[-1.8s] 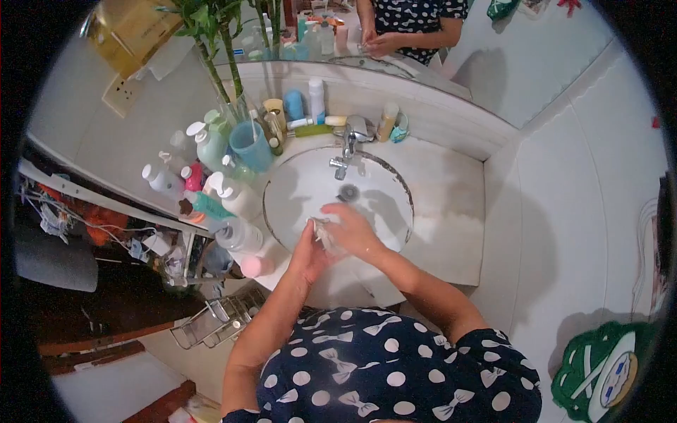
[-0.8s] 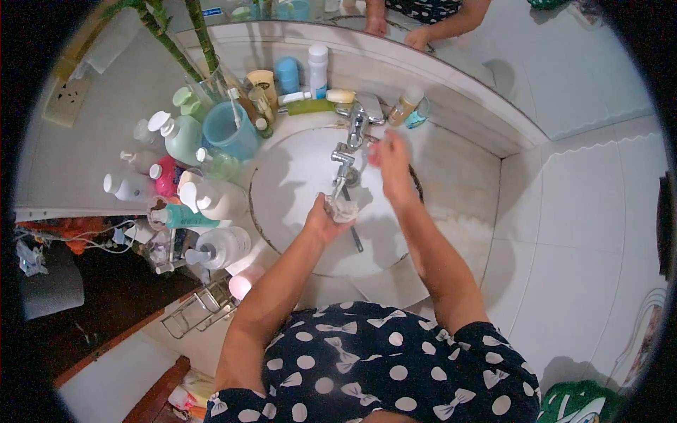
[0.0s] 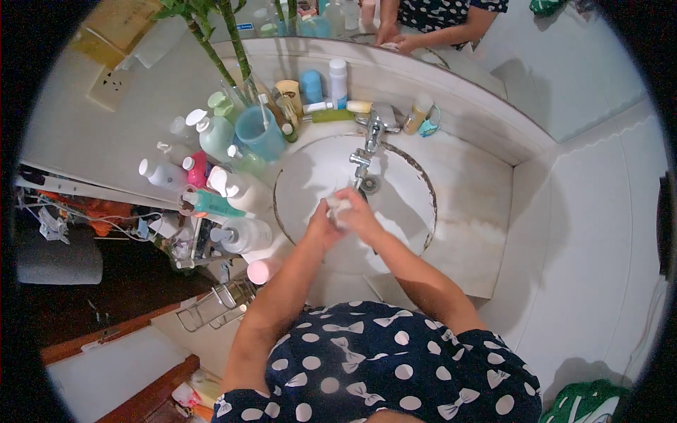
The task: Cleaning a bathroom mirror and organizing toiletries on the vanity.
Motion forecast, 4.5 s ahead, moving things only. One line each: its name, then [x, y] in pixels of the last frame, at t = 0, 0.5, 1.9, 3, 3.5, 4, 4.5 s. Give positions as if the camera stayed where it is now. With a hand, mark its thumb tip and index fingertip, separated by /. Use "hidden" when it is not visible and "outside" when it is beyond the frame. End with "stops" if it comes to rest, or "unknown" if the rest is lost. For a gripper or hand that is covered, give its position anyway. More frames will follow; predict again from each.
white cleaning cloth: [336, 209] hidden [342, 223] [355, 211] [353, 205] [355, 209] [354, 202]
left hand: [328, 204]/[337, 205] [335, 199]/[348, 199] [333, 199]/[346, 204] [345, 199]/[357, 205] [343, 198]/[359, 204] [351, 207]/[352, 206] [335, 201]/[345, 211]
right hand: [338, 210]/[337, 202] [337, 199]/[343, 202] [345, 213]/[339, 207] [351, 195]/[355, 198] [351, 185]/[357, 192] [362, 181]/[363, 185] [358, 182]/[353, 188]

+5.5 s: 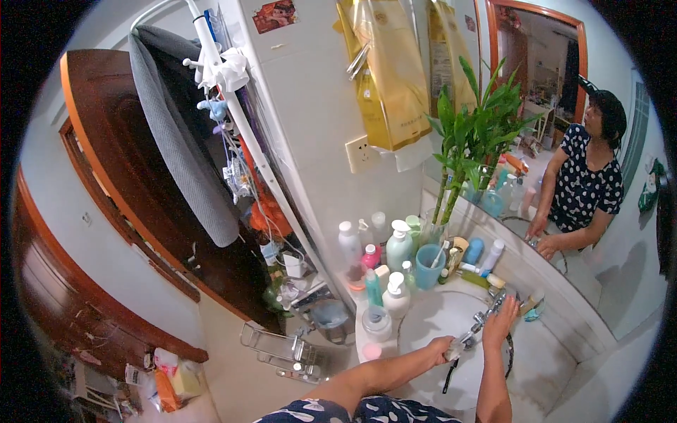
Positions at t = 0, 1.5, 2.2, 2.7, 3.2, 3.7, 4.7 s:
left hand: [455, 338]/[461, 341] [453, 325]/[457, 335] [458, 321]/[455, 338] [455, 330]/[449, 345] [451, 332]/[468, 345] [456, 346]/[463, 355] [456, 355]/[459, 352]
right hand: [496, 315]/[510, 297] [452, 352]/[455, 346] [454, 362]/[457, 355] [448, 368]/[453, 364] [454, 356]/[466, 343] [473, 350]/[471, 345] [451, 356]/[450, 352]

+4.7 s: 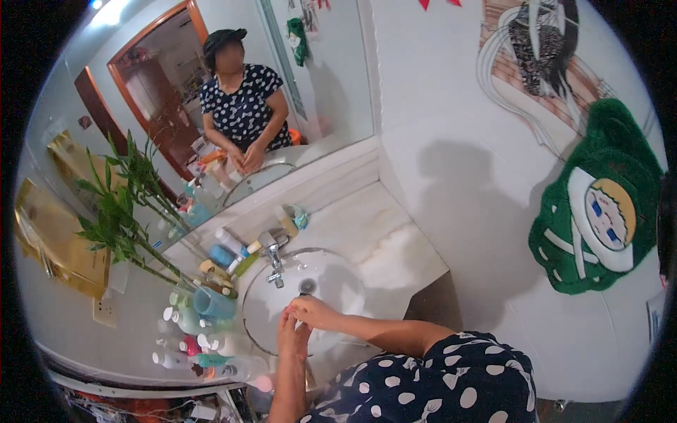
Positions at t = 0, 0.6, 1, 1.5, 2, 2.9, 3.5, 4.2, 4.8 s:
white cleaning cloth: [296, 320] [312, 312] [316, 321] [334, 332] [454, 49] [448, 229] [464, 164] [418, 57] [408, 189]
left hand: [293, 311]/[295, 306] [292, 314]/[296, 315] [292, 308]/[295, 307] [332, 320]/[338, 315] [343, 315]/[344, 299] [345, 321]/[349, 312] [349, 323]/[355, 316] [337, 314]/[342, 306] [331, 317]/[335, 311]
right hand: [293, 316]/[292, 314] [324, 311]/[316, 299] [329, 330]/[332, 318] [326, 322]/[318, 315] [480, 59]/[475, 31] [455, 249]/[448, 231] [466, 198]/[460, 174] [431, 72]/[420, 48] [420, 211]/[411, 196]

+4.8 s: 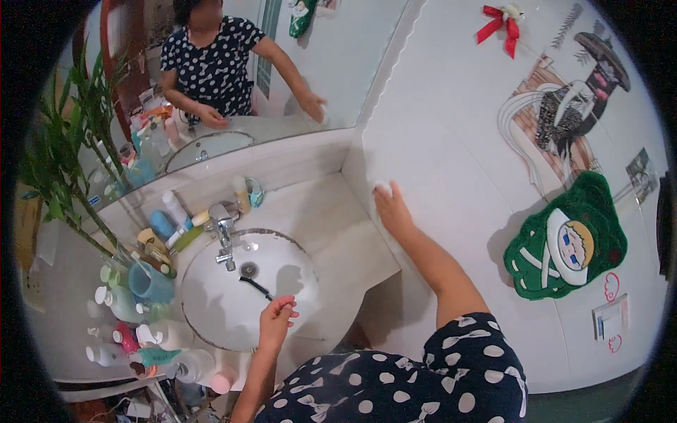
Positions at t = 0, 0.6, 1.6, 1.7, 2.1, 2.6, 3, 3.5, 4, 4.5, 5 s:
white cleaning cloth: [379, 185] [399, 83] [438, 3] [438, 3] [476, 32] [543, 68] [464, 55] [383, 89] [358, 146] [347, 187] [356, 110]
left hand: [291, 305]/[295, 299] [289, 305]/[293, 298] [286, 303]/[288, 297] [286, 303]/[288, 296] [300, 309]/[304, 302] [314, 316]/[319, 309] [307, 309]/[312, 303] [289, 309]/[291, 304] unknown
right hand: [387, 209]/[380, 193] [397, 110]/[395, 91] [437, 14]/[438, 3] [438, 14]/[439, 3] [473, 52]/[474, 36] [533, 87]/[543, 67] [461, 74]/[467, 55] [371, 113]/[376, 97] [353, 166]/[354, 150] [352, 190]/[351, 187] [346, 115]/[360, 114]

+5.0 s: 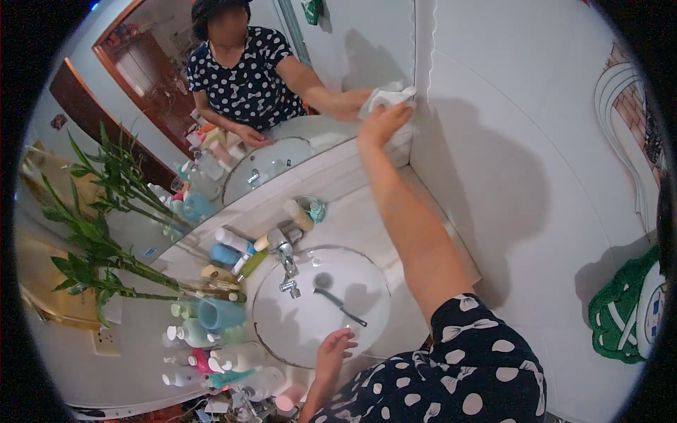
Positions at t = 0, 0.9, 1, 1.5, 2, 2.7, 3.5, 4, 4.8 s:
white cleaning cloth: [394, 99] [364, 117] [393, 109] [217, 178] [299, 117] [374, 11] [385, 76] [249, 20] [357, 9]
left hand: [346, 338]/[350, 331] [338, 341]/[342, 335] [341, 339]/[345, 332] [336, 344]/[340, 337] [338, 340]/[341, 333] [333, 340]/[336, 333] [340, 339]/[344, 332] stops
right hand: [383, 108]/[400, 102] [348, 127]/[371, 122] [371, 120]/[399, 114] [221, 212]/[217, 182] [300, 149]/[293, 122] [347, 10]/outside [383, 79]/[402, 56] [245, 58]/[243, 23] [336, 13]/outside

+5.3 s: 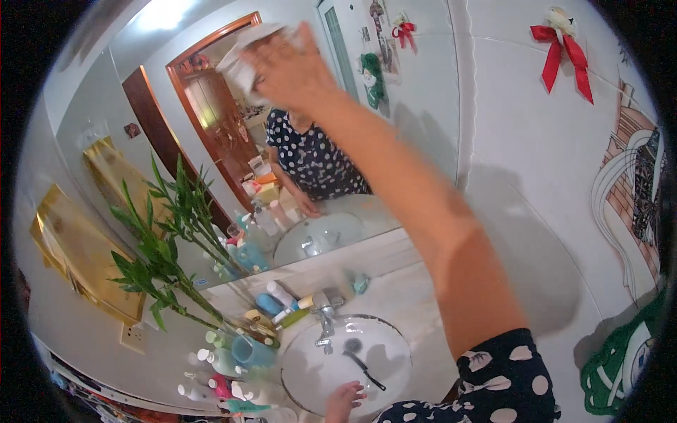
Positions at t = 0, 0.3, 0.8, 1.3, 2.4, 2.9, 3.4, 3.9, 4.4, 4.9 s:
white cleaning cloth: [252, 58] [413, 16] [267, 2] outside outside [320, 140] [305, 191] [306, 285] [348, 195] [382, 11]
left hand: [355, 388]/[358, 384] [354, 384]/[357, 380] [352, 385]/[355, 380] [353, 384]/[354, 379] [353, 380]/[355, 376] [351, 382]/[355, 377] [333, 347]/[326, 333] [284, 251]/[293, 240] [354, 238]/[324, 170] [324, 319]/[315, 294]
right hand: [262, 78]/[254, 46] [399, 18]/outside [262, 17]/outside outside outside [317, 72]/[291, 82] [294, 147]/[277, 161] [312, 227]/[315, 217] [342, 200]/[347, 157] [370, 1]/outside

